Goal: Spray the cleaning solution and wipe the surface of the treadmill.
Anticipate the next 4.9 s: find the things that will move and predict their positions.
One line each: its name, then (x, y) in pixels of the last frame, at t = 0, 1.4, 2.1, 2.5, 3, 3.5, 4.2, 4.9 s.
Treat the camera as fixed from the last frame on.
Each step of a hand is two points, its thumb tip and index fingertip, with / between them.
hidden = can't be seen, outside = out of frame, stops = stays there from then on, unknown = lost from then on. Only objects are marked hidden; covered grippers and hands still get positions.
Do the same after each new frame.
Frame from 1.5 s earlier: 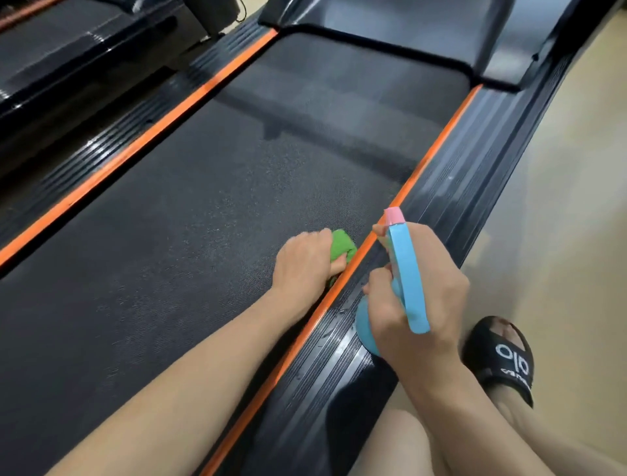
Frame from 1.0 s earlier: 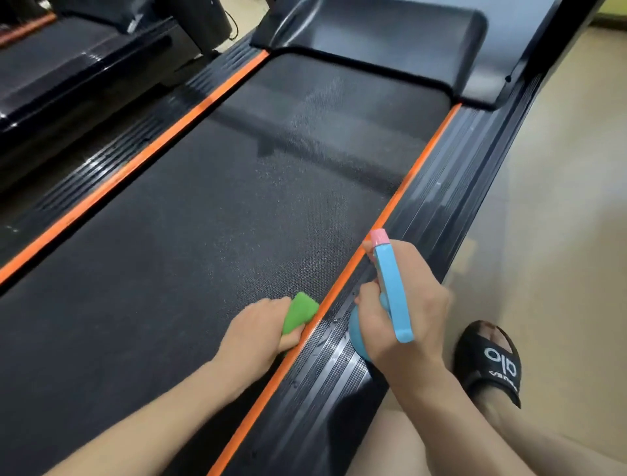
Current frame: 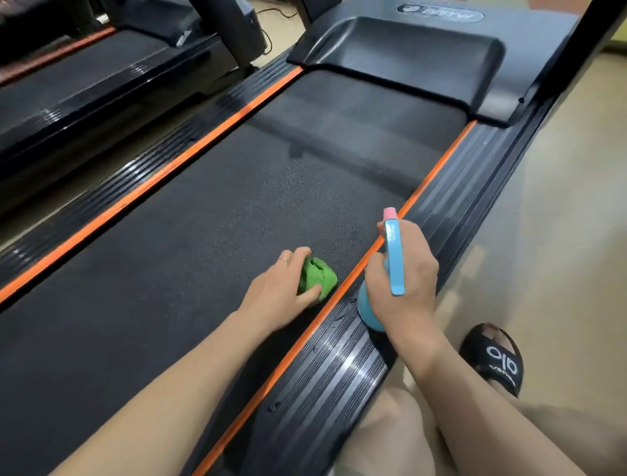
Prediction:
blue and pink spray bottle: (382, 280) (422, 264) (463, 261) (481, 242) (479, 191) (470, 211) (523, 197) (507, 180)
green towel: (316, 278) (346, 262) (372, 229) (369, 230) (364, 236) (366, 230) (366, 231) (386, 201)
left hand: (321, 288)/(311, 255) (345, 270)/(337, 262) (376, 236)/(365, 228) (369, 233)/(361, 228) (362, 241)/(354, 231) (366, 233)/(357, 231) (367, 233)/(356, 230) (385, 203)/(376, 198)
right hand: (383, 255)/(379, 231) (428, 244)/(417, 224) (450, 216)/(451, 212) (455, 191)/(452, 198) (450, 159)/(450, 164) (428, 179)/(433, 177) (483, 150)/(489, 155) (461, 139)/(468, 139)

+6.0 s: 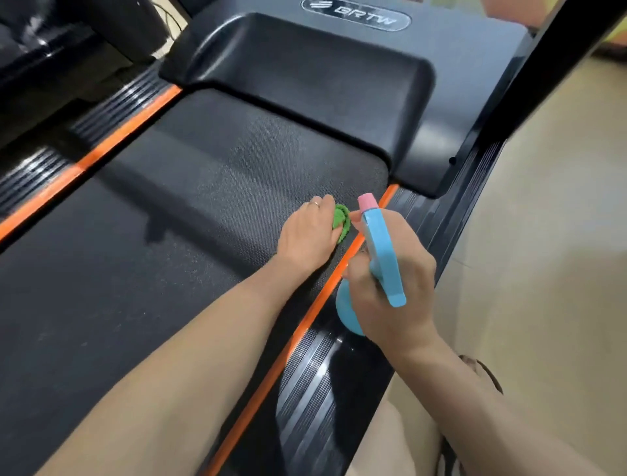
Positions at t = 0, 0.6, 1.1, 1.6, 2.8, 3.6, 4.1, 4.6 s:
blue and pink spray bottle: (370, 275) (408, 249) (407, 245) (451, 315) (453, 296) (453, 225) (430, 206) (417, 208)
green towel: (340, 220) (350, 220) (338, 247) (322, 268) (314, 269) (364, 203) (370, 199) (380, 163)
left hand: (337, 216)/(328, 210) (344, 220)/(334, 214) (338, 250)/(326, 247) (319, 273)/(308, 268) (315, 277)/(303, 266) (360, 206)/(352, 197) (369, 207)/(360, 198) (380, 166)/(369, 160)
right hand: (369, 241)/(355, 218) (412, 228)/(406, 198) (408, 227)/(406, 190) (431, 243)/(435, 243) (410, 228)/(406, 228) (453, 164)/(447, 161) (443, 161)/(438, 137) (416, 187)/(409, 163)

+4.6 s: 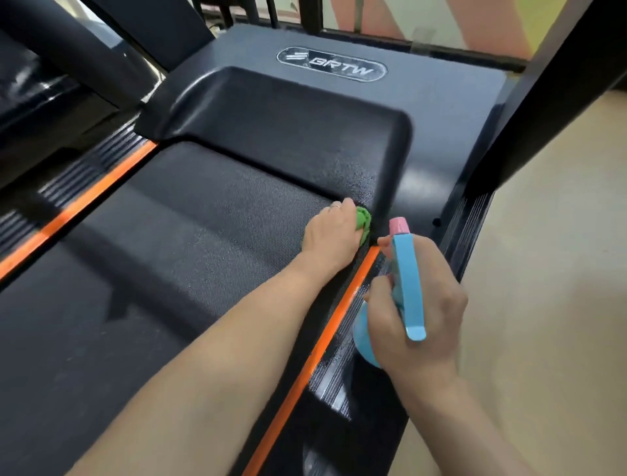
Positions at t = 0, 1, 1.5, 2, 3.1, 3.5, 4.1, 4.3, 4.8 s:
blue and pink spray bottle: (392, 304) (404, 336) (435, 372) (378, 353) (385, 326) (371, 327) (359, 345) (324, 389) (360, 462)
green towel: (361, 222) (340, 268) (279, 265) (251, 329) (290, 221) (318, 233) (177, 280) (238, 352) (268, 331)
left hand: (361, 225)/(348, 219) (336, 268)/(326, 259) (279, 255)/(265, 256) (252, 325)/(237, 327) (287, 225)/(277, 222) (318, 231)/(304, 228) (176, 271)/(161, 277) (238, 351)/(222, 353) (262, 330)/(248, 325)
right hand: (390, 278)/(380, 251) (380, 266)/(379, 265) (393, 293)/(396, 294) (329, 277)/(337, 281) (369, 257)/(370, 256) (342, 250)/(353, 256) (332, 267)/(332, 271) (287, 306)/(291, 313) (314, 377)/(313, 360)

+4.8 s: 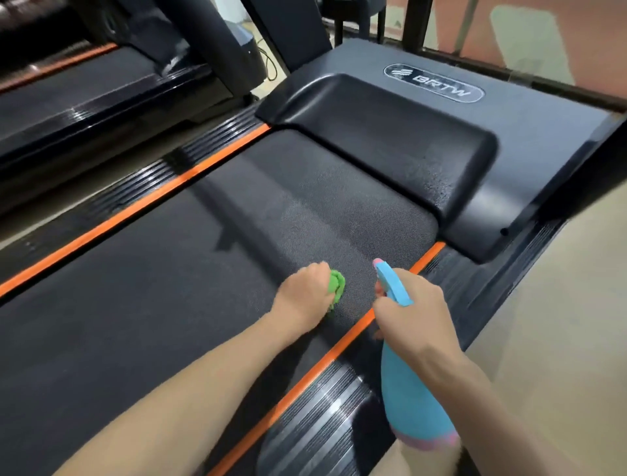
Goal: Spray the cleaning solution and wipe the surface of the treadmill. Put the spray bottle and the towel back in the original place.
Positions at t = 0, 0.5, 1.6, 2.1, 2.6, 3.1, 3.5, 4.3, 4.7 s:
blue and pink spray bottle: (408, 373) (414, 367) outside outside outside outside outside outside outside
green towel: (335, 287) (336, 259) outside outside outside outside outside outside outside
left hand: (331, 284)/(321, 278) (336, 258)/(322, 252) outside outside outside outside outside outside outside
right hand: (385, 305)/(383, 300) (397, 303)/(398, 295) outside outside outside outside outside outside outside

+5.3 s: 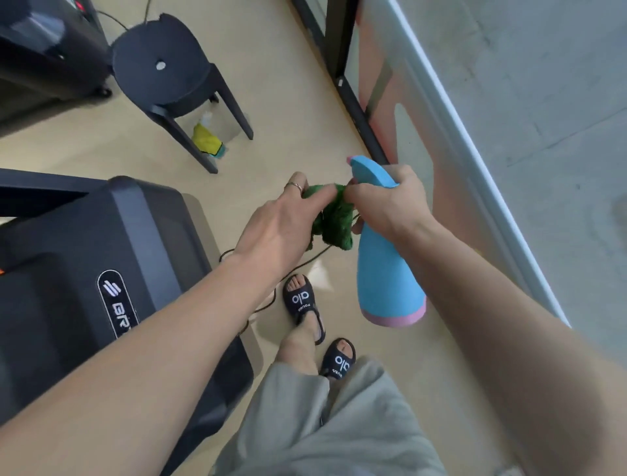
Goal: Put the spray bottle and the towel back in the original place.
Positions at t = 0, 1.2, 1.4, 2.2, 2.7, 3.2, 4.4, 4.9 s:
blue and pink spray bottle: (385, 255) outside outside outside stops
green towel: (332, 216) (126, 34) (120, 27) (119, 14) outside outside outside outside
left hand: (296, 217)/(324, 201) (118, 22)/(107, 13) (115, 25)/(103, 13) outside outside outside outside outside
right hand: (353, 190)/(364, 175) outside outside (138, 6)/(154, 17) outside outside outside outside

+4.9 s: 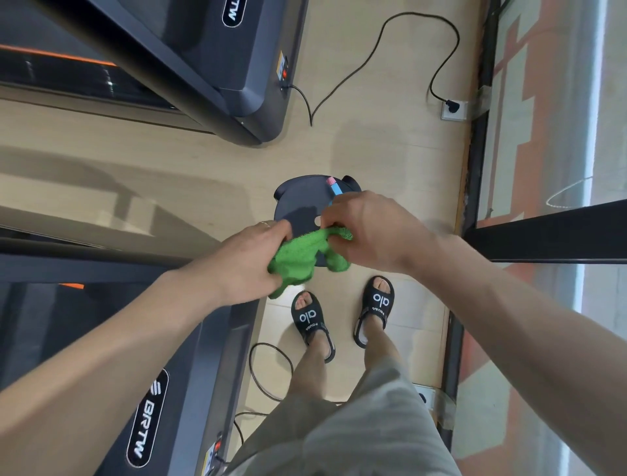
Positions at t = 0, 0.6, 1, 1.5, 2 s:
green towel: (304, 256) (304, 273) (301, 253) (296, 250) (293, 264)
left hand: (278, 272)/(285, 251) (296, 253)/(287, 251) (318, 264)/(305, 257) (275, 230)/(302, 225) (268, 230)/(283, 236)
right hand: (332, 234)/(323, 229) (327, 240)/(325, 237) (318, 243)/(301, 235) (313, 243)/(326, 218) (310, 256)/(299, 251)

